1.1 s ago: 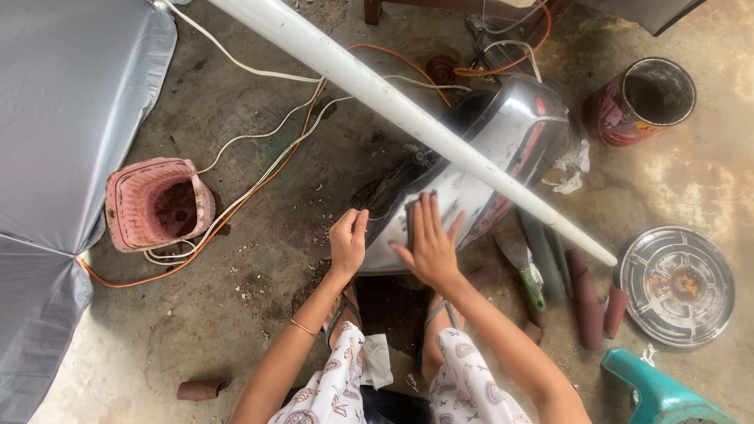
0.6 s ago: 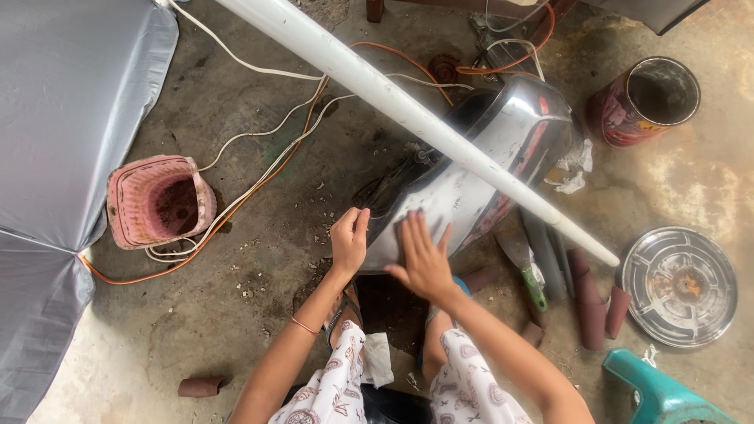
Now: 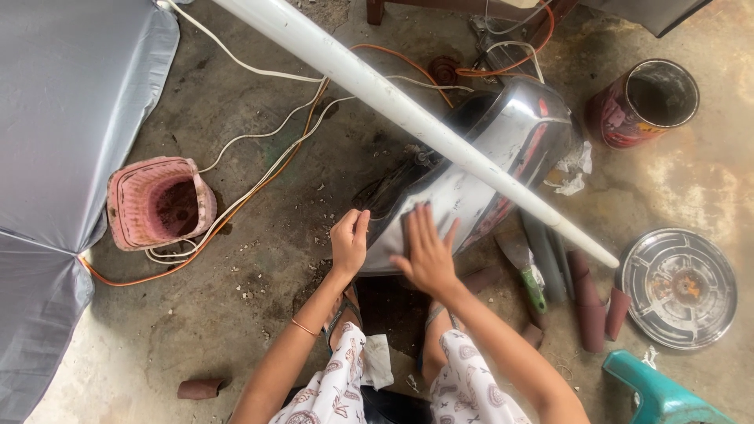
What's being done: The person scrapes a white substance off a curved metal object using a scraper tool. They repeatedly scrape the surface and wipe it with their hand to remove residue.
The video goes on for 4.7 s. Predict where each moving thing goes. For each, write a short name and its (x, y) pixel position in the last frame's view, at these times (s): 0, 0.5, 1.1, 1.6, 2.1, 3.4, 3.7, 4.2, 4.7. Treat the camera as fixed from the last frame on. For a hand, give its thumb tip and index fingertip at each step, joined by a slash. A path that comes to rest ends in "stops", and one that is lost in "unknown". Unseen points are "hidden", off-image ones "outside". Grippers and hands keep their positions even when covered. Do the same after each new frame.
small dark sandpaper piece: (417, 221) (397, 247) (394, 250) (386, 259) (393, 245) (399, 235) (400, 230) (409, 217) (417, 209)
right hand: (387, 260)/(407, 213) (374, 286)/(389, 240) (371, 288)/(385, 244) (364, 296)/(378, 250) (368, 282)/(386, 237) (373, 273)/(388, 228) (372, 265)/(393, 221) (377, 252)/(399, 211) (383, 245)/(408, 203)

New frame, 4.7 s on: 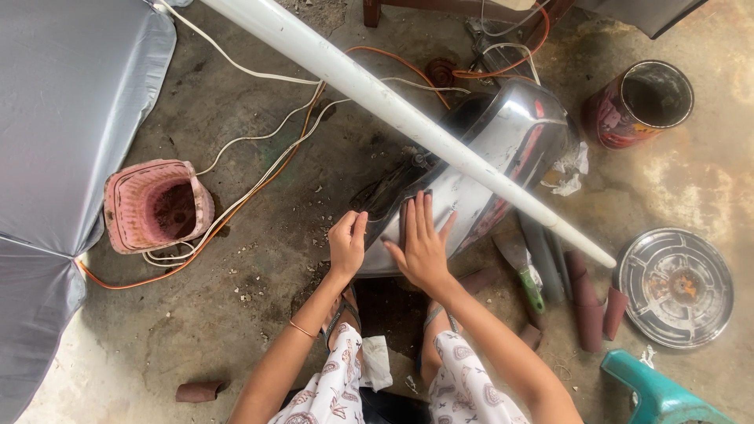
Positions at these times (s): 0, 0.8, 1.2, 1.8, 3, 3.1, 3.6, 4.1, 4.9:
small dark sandpaper piece: (416, 210) (388, 254) (414, 213) (409, 221) (413, 222) (400, 242) (408, 227) (409, 224) (400, 236)
right hand: (382, 246)/(407, 204) (368, 290)/(380, 245) (381, 247)/(405, 205) (377, 255)/(401, 215) (382, 256)/(405, 215) (374, 277)/(391, 233) (377, 261)/(400, 219) (378, 261)/(398, 221) (372, 272)/(393, 230)

